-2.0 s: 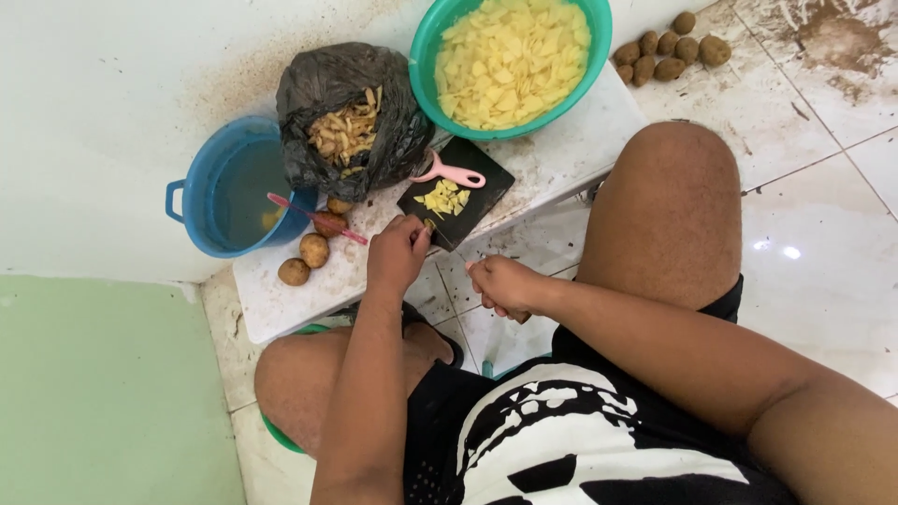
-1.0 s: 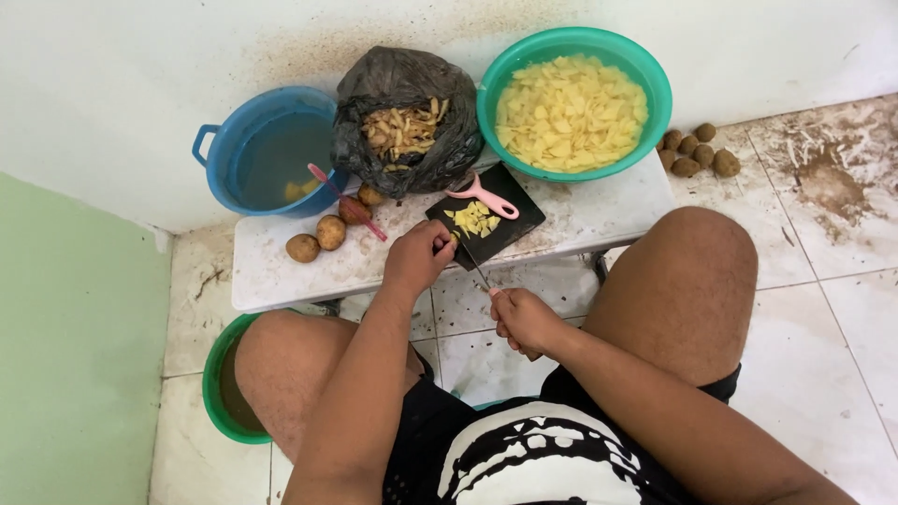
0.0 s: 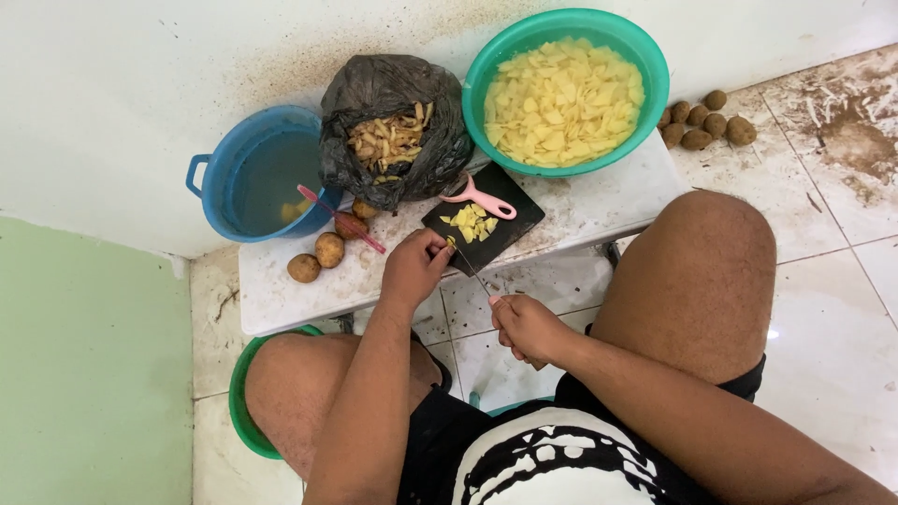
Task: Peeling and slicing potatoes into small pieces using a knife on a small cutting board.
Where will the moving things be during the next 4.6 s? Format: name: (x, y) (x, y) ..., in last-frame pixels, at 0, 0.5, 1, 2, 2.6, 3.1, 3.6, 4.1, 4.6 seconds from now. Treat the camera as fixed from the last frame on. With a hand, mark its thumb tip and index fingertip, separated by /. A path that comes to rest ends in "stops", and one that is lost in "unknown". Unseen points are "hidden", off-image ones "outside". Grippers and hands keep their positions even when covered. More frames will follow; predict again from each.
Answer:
left hand: (448, 250)/(443, 249) (450, 251)/(443, 249) (448, 250)/(443, 249) (449, 244)/(459, 229) (448, 258)/(441, 250) (446, 257)/(441, 259) (445, 254)/(441, 260) (448, 255)/(442, 253) (447, 254)/(444, 252)
right hand: (501, 299)/(495, 327) (499, 302)/(493, 327) (491, 296)/(490, 322) (499, 292)/(508, 314) (493, 290)/(489, 319) (495, 304)/(488, 329) stops

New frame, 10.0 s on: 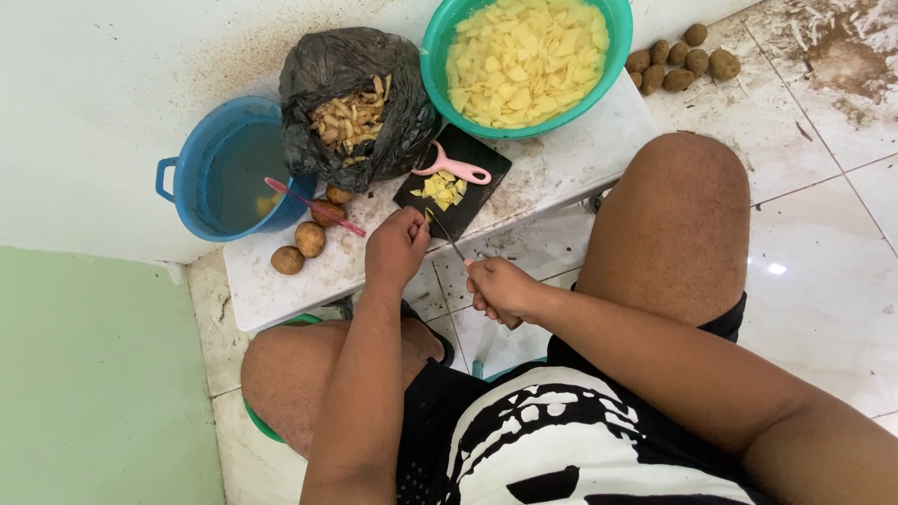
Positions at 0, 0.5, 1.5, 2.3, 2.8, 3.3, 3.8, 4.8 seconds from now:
right hand: (473, 266)/(469, 290) (476, 265)/(471, 289) (475, 268)/(476, 294) (476, 263)/(481, 293) (477, 261)/(479, 289) (482, 261)/(482, 289) (479, 269)/(480, 294) (483, 270)/(487, 297)

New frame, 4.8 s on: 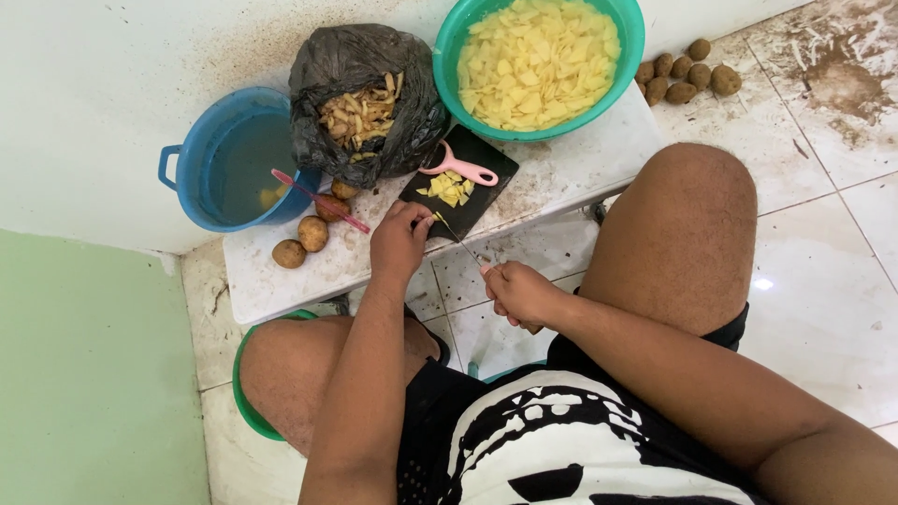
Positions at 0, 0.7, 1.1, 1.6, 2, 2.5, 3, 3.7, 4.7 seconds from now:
kitchen knife: (478, 260) (480, 259) (475, 263) (474, 261) (476, 260) (480, 249) (488, 241) (490, 246) (455, 251)
left hand: (430, 218)/(430, 218) (431, 220)/(429, 221) (429, 221)/(427, 219) (427, 221)/(426, 220) (428, 219)/(426, 221) (434, 219)/(432, 219) (430, 215)/(445, 194) (423, 211)/(432, 188) (253, 204)/(258, 202)
right hand: (488, 272)/(490, 299) (490, 267)/(488, 295) (486, 270)/(487, 297) (483, 268)/(486, 295) (484, 269)/(485, 295) (490, 260)/(486, 284) (490, 253)/(501, 253) (494, 265)/(505, 267) (462, 269)/(474, 295)

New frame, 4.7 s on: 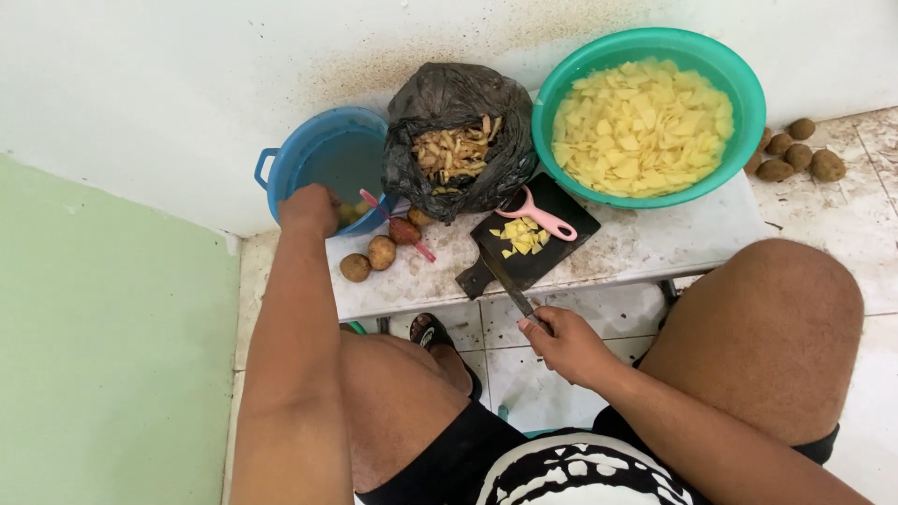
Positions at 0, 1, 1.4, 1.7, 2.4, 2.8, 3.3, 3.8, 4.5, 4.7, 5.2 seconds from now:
peeled potato piece: (345, 213) hidden hidden hidden (331, 167) (487, 255) (497, 265) stops
left hand: (328, 212)/(332, 210) (335, 221)/(342, 210) (346, 218)/(348, 215) (341, 215)/(340, 215) (334, 171)/(326, 159) (489, 263)/(488, 250) (498, 276)/(494, 252) (495, 270)/(491, 258) stops
right hand: (525, 321)/(533, 350) (539, 315)/(526, 338) (540, 318)/(528, 340) (539, 317)/(528, 340) (528, 321)/(519, 338) (531, 317)/(521, 335) (534, 318)/(522, 337) (533, 321)/(522, 340) (538, 322)/(527, 346) (536, 319)/(527, 346) (534, 316)/(524, 340)

